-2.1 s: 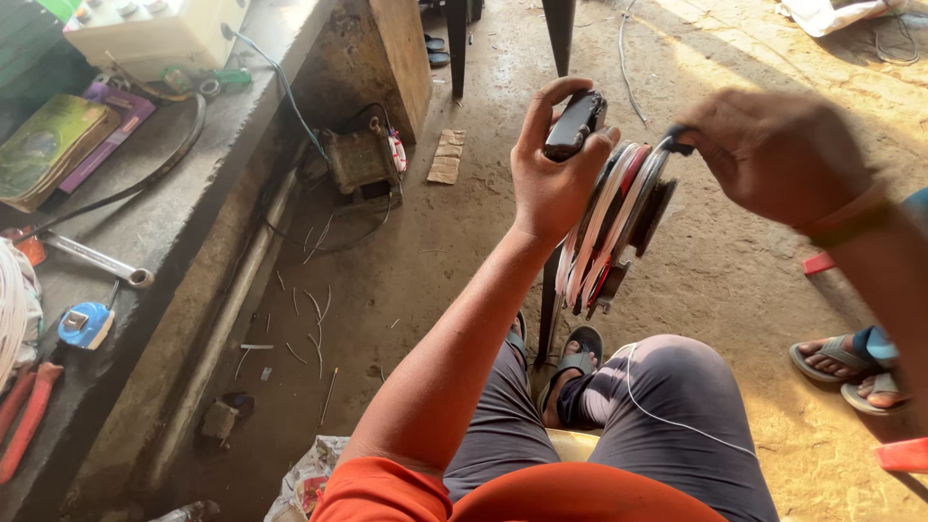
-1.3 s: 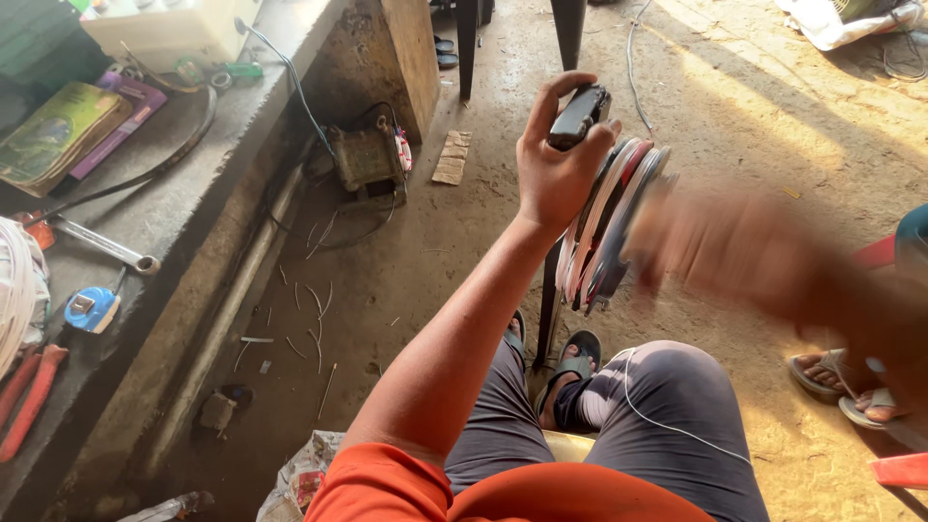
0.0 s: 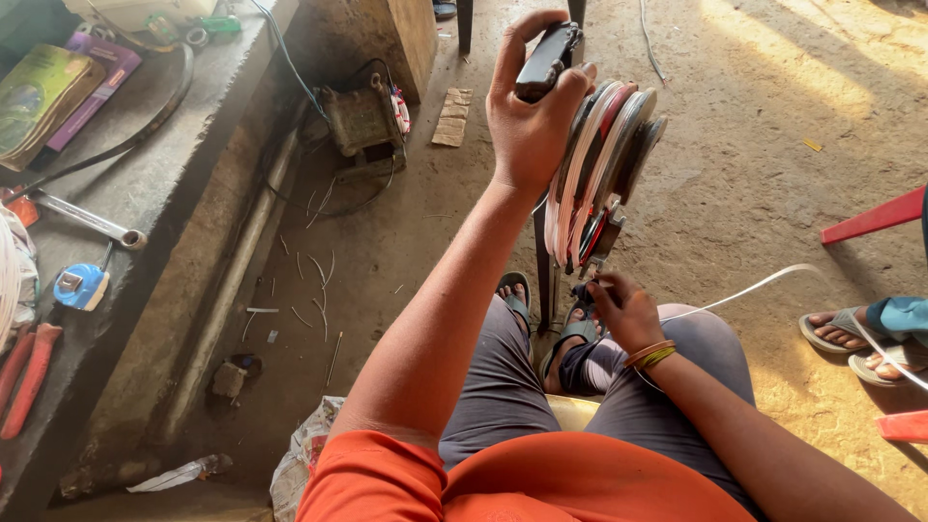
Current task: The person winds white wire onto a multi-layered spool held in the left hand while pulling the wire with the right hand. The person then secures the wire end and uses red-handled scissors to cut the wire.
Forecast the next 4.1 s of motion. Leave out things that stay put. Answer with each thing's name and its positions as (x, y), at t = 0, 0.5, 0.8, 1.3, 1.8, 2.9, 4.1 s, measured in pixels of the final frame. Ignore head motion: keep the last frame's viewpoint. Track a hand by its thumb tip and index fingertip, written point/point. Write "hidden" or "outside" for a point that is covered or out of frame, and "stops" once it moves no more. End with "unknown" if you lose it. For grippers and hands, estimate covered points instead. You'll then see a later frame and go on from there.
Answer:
multi-layered winding spool with black handle: (594, 162) (597, 160) (602, 159) (602, 157) (614, 160) (621, 159) (615, 166)
white wire: (718, 303) (714, 301) (726, 361) (638, 366) (572, 290) (654, 364) (644, 376)
small black cloth pad: (584, 293) (583, 298) (551, 354) (559, 346) (566, 337) (628, 242) hidden
left hand: (576, 75)/(561, 21) (575, 76)/(560, 17) (585, 70)/(568, 12) (591, 76)/(581, 14) (594, 70)/(584, 13) (618, 80)/(602, 20) (610, 79)/(593, 27)
right hand: (593, 286)/(591, 283) (580, 289)/(585, 299) (557, 344)/(561, 337) (661, 169)/(648, 174) (576, 330)/(588, 335) (678, 216)/(648, 202) (648, 208)/(646, 217)

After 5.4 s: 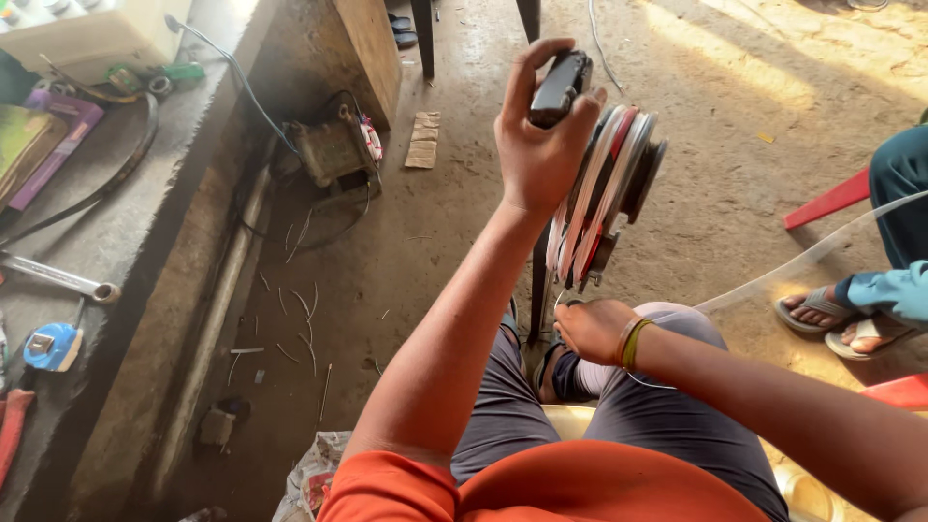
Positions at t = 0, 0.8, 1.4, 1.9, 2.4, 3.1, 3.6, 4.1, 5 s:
white wire: (725, 299) (642, 385) (641, 390) (720, 371) (644, 388) (642, 393) (557, 314) (643, 381) (711, 304)
small black cloth pad: (568, 307) (611, 218) (665, 106) (556, 375) (597, 278) (657, 136) (546, 371) (562, 343) (582, 309)
left hand: (591, 97)/(569, 44) (580, 107)/(562, 59) (582, 111)/(564, 58) (579, 98)/(564, 54) (574, 113)/(563, 56) (577, 112)/(559, 58) (571, 100)/(553, 47) (575, 101)/(559, 51) (577, 107)/(562, 55)
right hand: (561, 325)/(576, 323) (626, 257)/(623, 256) (691, 108)/(690, 103) (554, 369)/(554, 358) (632, 217)/(628, 222) (659, 146)/(651, 143) (578, 361)/(583, 357) (619, 268)/(618, 266) (583, 311)/(591, 308)

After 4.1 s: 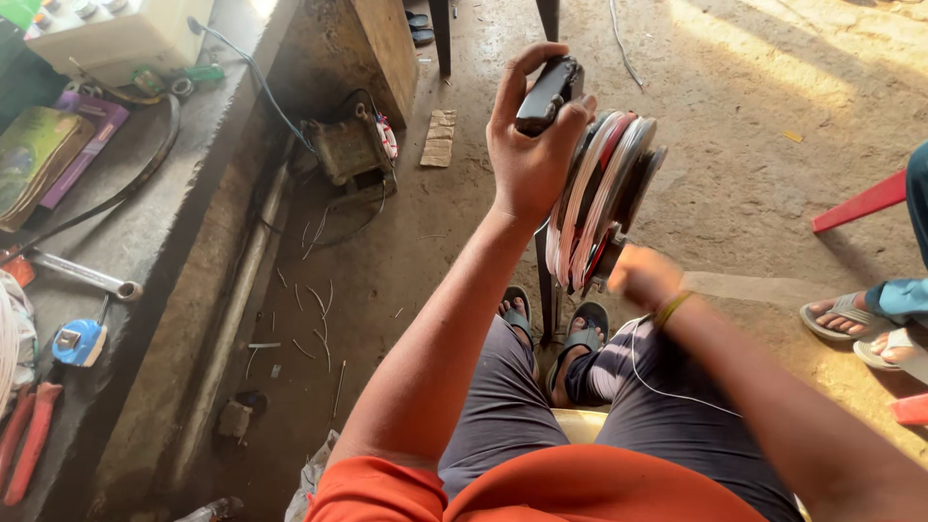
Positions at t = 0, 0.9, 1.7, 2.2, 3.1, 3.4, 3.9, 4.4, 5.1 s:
white wire: (647, 386) (717, 309) (645, 392) (646, 394) (652, 395) (650, 394) (654, 396) (736, 314) (650, 394)
small black cloth pad: (566, 346) (586, 313) (599, 285) (619, 242) (629, 196) (625, 209) (621, 228) (590, 309) (589, 307)
right hand: (624, 272)/(622, 270) (587, 314)/(595, 312) (633, 246)/(635, 249) (671, 253)/(648, 236) (672, 216)/(650, 207) (631, 261)/(626, 263) (663, 239)/(655, 242) (599, 323)/(602, 320) (624, 265)/(623, 261)

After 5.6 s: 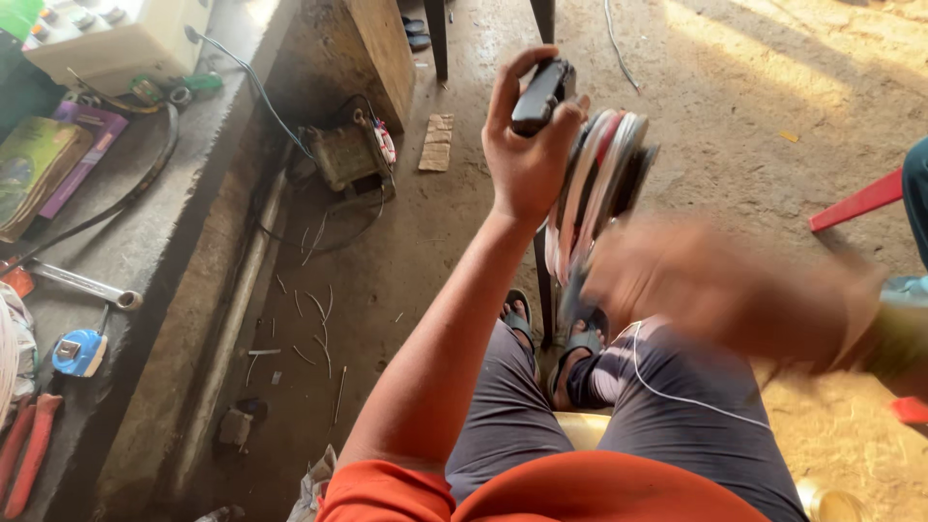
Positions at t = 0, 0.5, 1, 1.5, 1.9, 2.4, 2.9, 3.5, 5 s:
white wire: (650, 390) (652, 391) (749, 326) (738, 317) (725, 321) (659, 393) (647, 381) (747, 327) (758, 353)
small black cloth pad: (579, 294) (588, 302) (593, 306) (591, 307) (583, 312) (600, 343) (592, 315) (586, 296) (576, 301)
left hand: (571, 106)/(556, 51) (590, 112)/(571, 53) (585, 110)/(569, 64) (579, 107)/(556, 58) (581, 106)/(557, 59) (594, 103)/(563, 54) (598, 108)/(568, 60) (578, 90)/(556, 47) (559, 94)/(549, 49)
right hand: (628, 296)/(623, 292) (645, 224)/(638, 225) (596, 304)/(600, 307) (597, 299)/(596, 303) (587, 303)/(581, 308) (609, 328)/(612, 329) (674, 138)/(665, 128) (589, 305)/(581, 295) (579, 300)/(578, 297)

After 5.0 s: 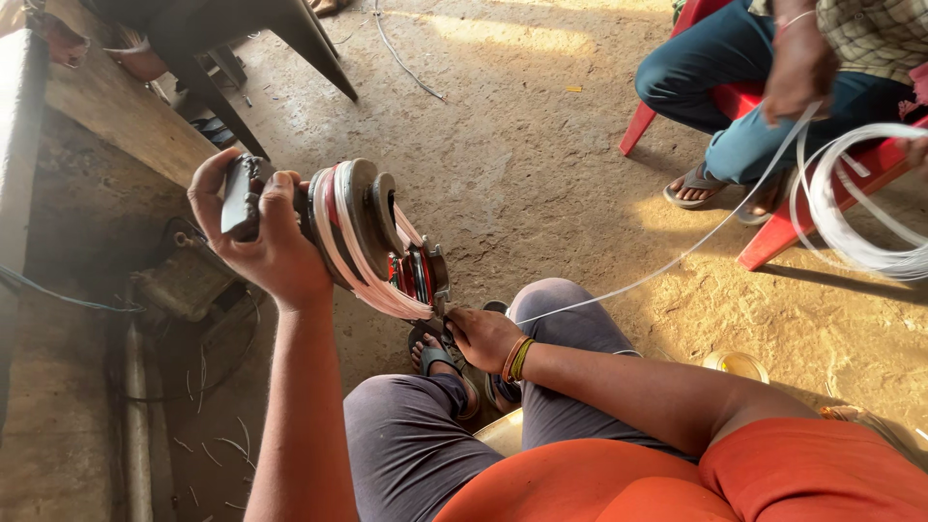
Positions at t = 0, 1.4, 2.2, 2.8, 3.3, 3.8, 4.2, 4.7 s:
white wire: (609, 294) (569, 260) (525, 359) (585, 275) (386, 344) (571, 265) (510, 374) (411, 331)
small black cloth pad: (450, 328) hidden hidden (478, 322) (413, 420) (400, 238) (391, 116) (432, 388)
left hand: (275, 188)/(234, 158) (296, 177)/(250, 153) (296, 178)/(254, 150) (284, 176)/(241, 153) (275, 182)/(230, 155) (275, 177)/(235, 151) (289, 184)/(246, 156) (287, 178)/(245, 151)
right hand: (450, 327)/(451, 323) (472, 268)/(474, 263) (441, 188)/(425, 190) (479, 323)/(488, 318) (437, 387)/(428, 373) (473, 327)/(473, 320) (430, 128)/(428, 155) (456, 354)/(438, 349)

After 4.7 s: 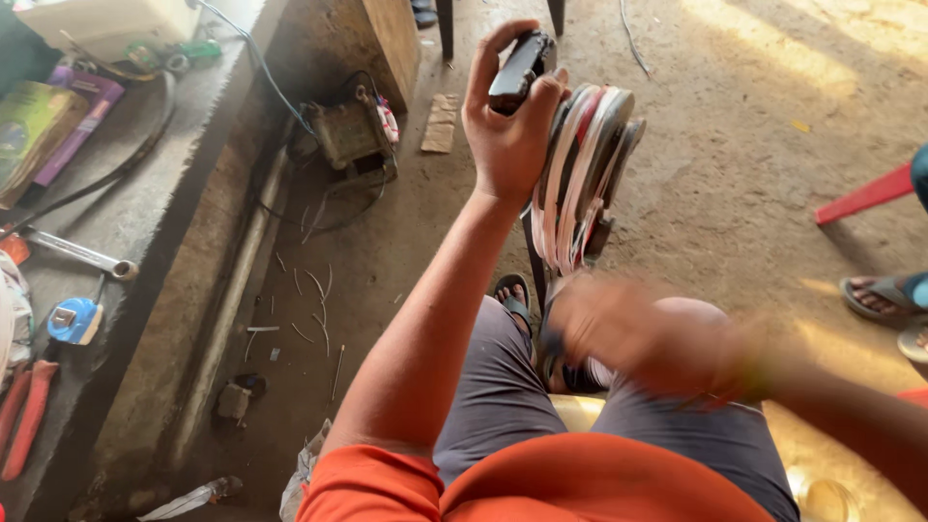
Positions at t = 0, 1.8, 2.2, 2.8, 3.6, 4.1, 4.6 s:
multi-layered winding spool with black handle: (579, 165) (574, 169) (583, 179) (585, 175) (599, 183) (576, 180) (587, 203)
white wire: (558, 284) (702, 285) (637, 379) (635, 381) (637, 383) (844, 298) (850, 301)
small black cloth pad: (551, 345) (573, 305) (684, 83) (658, 161) (620, 301) (596, 291) (599, 293)
left hand: (550, 80)/(533, 34) (547, 83)/(530, 31) (560, 95)/(543, 37) (569, 93)/(553, 40) (591, 106)/(572, 49) (535, 112)/(523, 62) (541, 144)/(520, 77)
right hand: (591, 328)/(576, 314) (576, 303)/(582, 301) (691, 131)/(666, 128) (717, 198)/(706, 221) (617, 293)/(629, 312) (612, 278)/(608, 292) (608, 277)/(602, 289)

